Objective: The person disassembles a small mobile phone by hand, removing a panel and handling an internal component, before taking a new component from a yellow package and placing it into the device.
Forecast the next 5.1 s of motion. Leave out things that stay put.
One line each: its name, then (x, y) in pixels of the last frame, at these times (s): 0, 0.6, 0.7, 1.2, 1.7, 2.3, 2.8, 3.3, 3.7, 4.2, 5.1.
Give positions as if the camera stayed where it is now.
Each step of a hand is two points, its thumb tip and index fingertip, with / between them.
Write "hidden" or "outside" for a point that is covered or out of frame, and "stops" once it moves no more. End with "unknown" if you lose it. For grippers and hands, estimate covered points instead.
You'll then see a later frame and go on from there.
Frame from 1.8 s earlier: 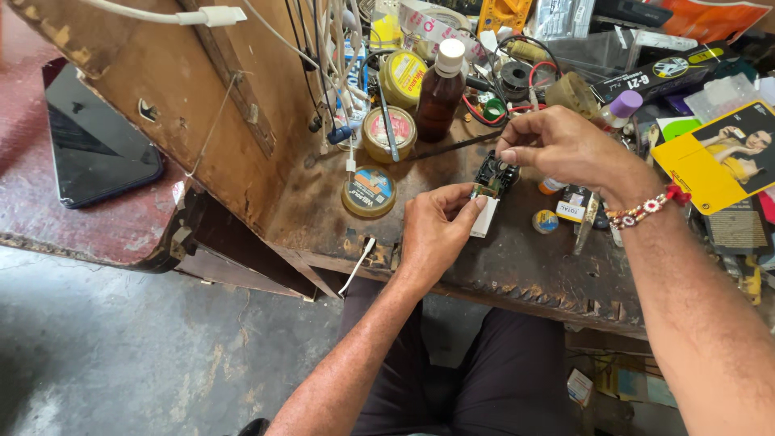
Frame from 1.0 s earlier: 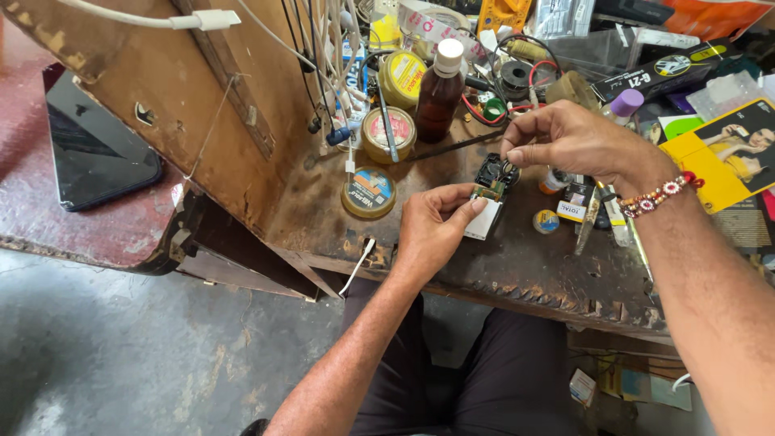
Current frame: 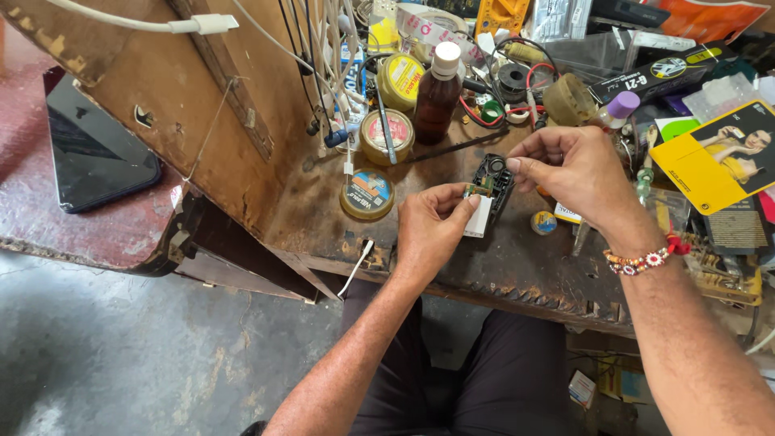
phone circuit board with screen: (478, 210) (482, 210) (483, 209) (480, 209) (486, 218) (489, 222) (480, 198) (483, 198) (487, 198) (499, 170) (520, 139)
left hand: (474, 199)/(475, 188) (478, 199)/(477, 187) (479, 200)/(478, 189) (477, 201)/(480, 188) (484, 209)/(488, 198) (488, 212)/(489, 203) (473, 186)/(471, 177) (467, 180)/(481, 181) (471, 184)/(484, 180) (489, 182)/(495, 170) (484, 145)/(462, 132)
right hand: (512, 162)/(514, 161) (503, 167)/(501, 164) (510, 165)/(503, 163) (517, 164)/(499, 164) (510, 172)/(497, 172) (498, 175)/(487, 166) (534, 173)/(527, 169) (490, 209)/(502, 178) (490, 220)/(495, 190) (528, 136)/(531, 133) (520, 169)/(527, 130)

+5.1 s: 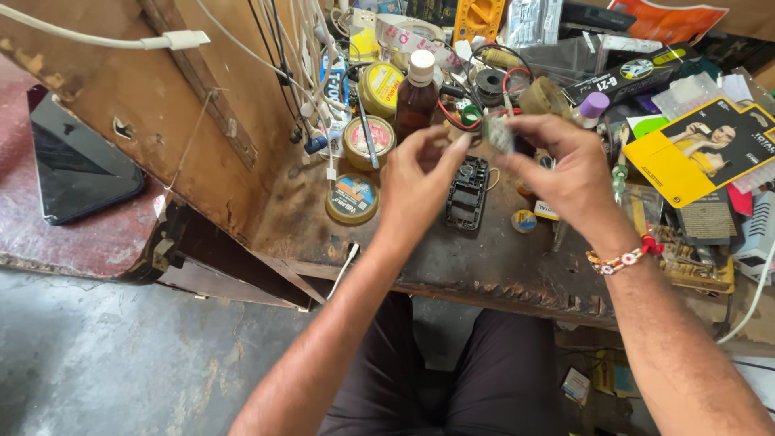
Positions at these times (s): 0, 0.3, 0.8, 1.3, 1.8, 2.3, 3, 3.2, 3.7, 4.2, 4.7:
phone circuit board with screen: (498, 134) (531, 123) (510, 131) (476, 185) (471, 181) (467, 180) (465, 181) (465, 181) (465, 181) (459, 178) (457, 179)
left hand: (464, 142)/(443, 130) (483, 219)/(444, 186) (435, 164)/(433, 160) (430, 176)/(431, 159) (428, 175)/(431, 160) (429, 177)/(432, 162) (443, 166)/(431, 162) (444, 173)/(432, 161) stops
right hand: (499, 164)/(504, 126) (529, 137)/(532, 112) (517, 151)/(513, 135) (469, 198)/(475, 165) (466, 195)/(472, 166) (460, 196)/(464, 165) (457, 198)/(463, 168) (458, 199)/(464, 169) (464, 174)/(466, 154) (454, 177)/(463, 168) (452, 177)/(461, 162)

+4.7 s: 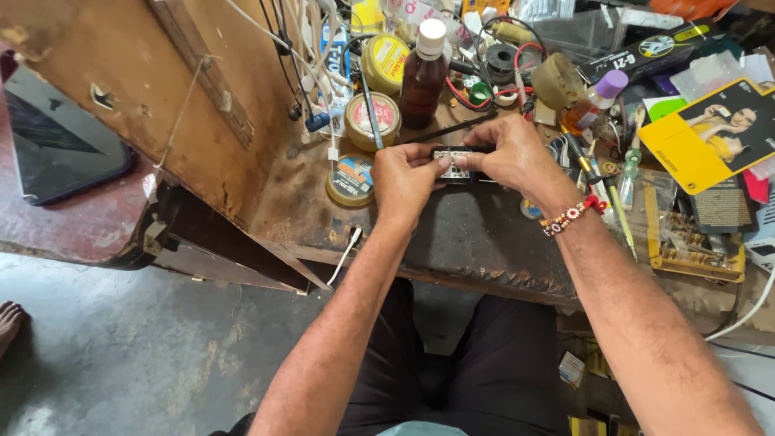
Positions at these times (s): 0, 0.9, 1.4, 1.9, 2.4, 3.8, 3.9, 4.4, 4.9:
phone circuit board with screen: (463, 163) (471, 165) (478, 169) (475, 167) (470, 175) stops
black phone back housing: (466, 173) (474, 168) (479, 175) (488, 169) (482, 170) stops
left hand: (448, 159)/(440, 149) (448, 164)/(441, 142) (471, 189)/(465, 159) (469, 192)/(465, 141) (475, 191)/(461, 149) (471, 192)/(460, 160) stops
right hand: (458, 162)/(467, 146) (517, 120)/(517, 115) (505, 174)/(518, 163) (477, 182)/(493, 167) (509, 166)/(514, 161) (492, 154)/(497, 145) (503, 142)/(507, 129) (501, 174)/(495, 139) (518, 174)/(519, 167)

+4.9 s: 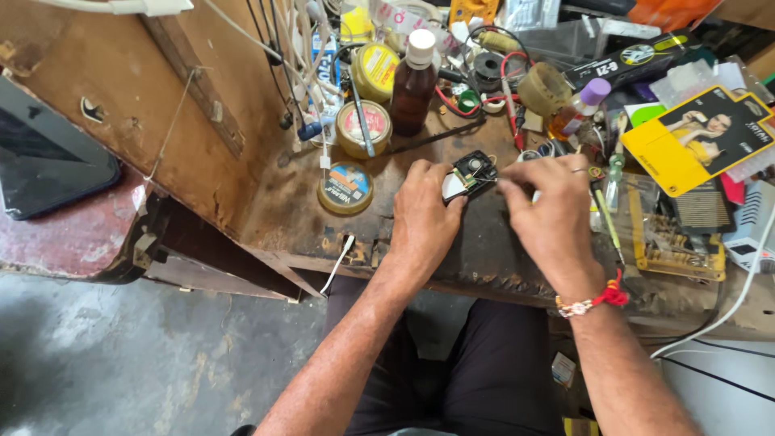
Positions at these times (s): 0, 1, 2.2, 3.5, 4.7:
right hand: (509, 181)/(509, 174) (494, 159)/(499, 158) (501, 197)/(493, 169) (495, 181)/(487, 159) (489, 190)/(487, 170)

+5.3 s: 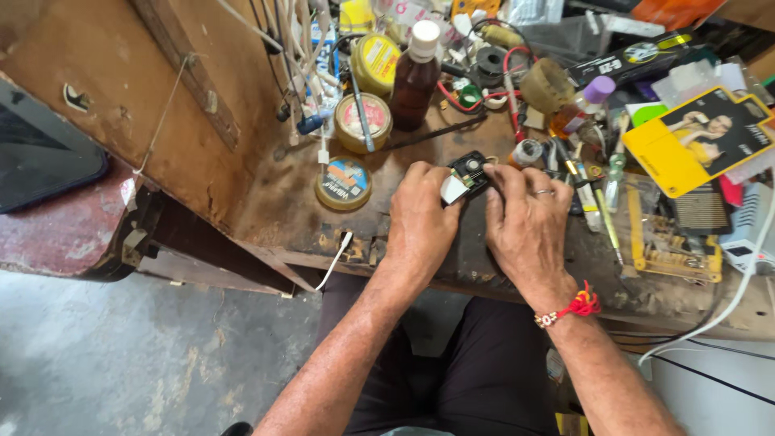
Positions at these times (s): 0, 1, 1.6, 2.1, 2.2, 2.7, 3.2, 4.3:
phone circuit board with screen: (455, 187) (453, 183) (454, 180) (472, 181) (469, 184) (479, 164) (462, 189) (462, 189)
black phone back housing: (465, 178) (464, 174) (467, 178) (474, 184) (470, 187) (480, 164) (462, 193) (462, 193)
phone front cover with keypad: hidden hidden hidden hidden hidden hidden (605, 199) (611, 183)
left hand: (458, 199)/(451, 174) (455, 195)/(448, 170) (465, 193)/(457, 148) (478, 203)/(470, 161) (474, 207)/(465, 168) (508, 199)/(498, 166) (549, 221)/(558, 201) (533, 220)/(541, 203)
right hand: (491, 193)/(493, 166) (476, 209)/(471, 176) (522, 191)/(533, 161) (627, 209)/(647, 197) (637, 216)/(654, 206) (592, 208)/(595, 205) (579, 204)/(600, 192) (601, 195)/(627, 179)

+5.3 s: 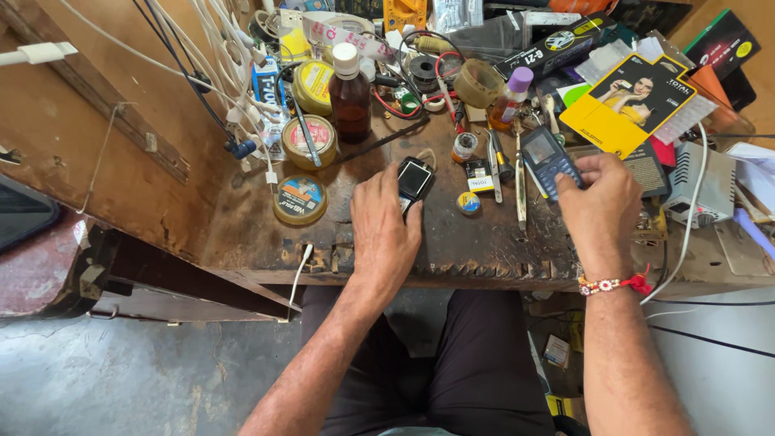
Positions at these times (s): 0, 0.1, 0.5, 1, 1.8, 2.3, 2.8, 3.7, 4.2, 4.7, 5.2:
phone circuit board with screen: (411, 185) (410, 187) (420, 177) (416, 176) (399, 206) (400, 197) (402, 188) stops
phone front cover with keypad: (551, 163) (553, 164) (543, 164) (532, 169) (517, 177) stops
small black square pad: hidden hidden hidden hidden (512, 160) (513, 159) (523, 130) (423, 147) (408, 168) (407, 134) (418, 145)
left hand: (418, 206)/(394, 161) (416, 211)/(393, 165) (436, 184)/(409, 159) (427, 179)/(411, 153) (409, 221)/(386, 184) (413, 199)/(424, 143) (416, 208)/(396, 148) (403, 145)/(406, 131) (409, 165)/(412, 144) (398, 129)/(402, 120) (393, 149)/(375, 126)
right hand: (563, 175)/(581, 167) (562, 173)/(580, 164) (525, 174)/(536, 165) (510, 183)/(517, 155) (518, 178)/(532, 161) (523, 170)/(536, 162) (532, 143)/(550, 115) (430, 153)/(437, 145) (447, 148)/(444, 146) (418, 128)/(419, 119) (432, 139)/(433, 132)

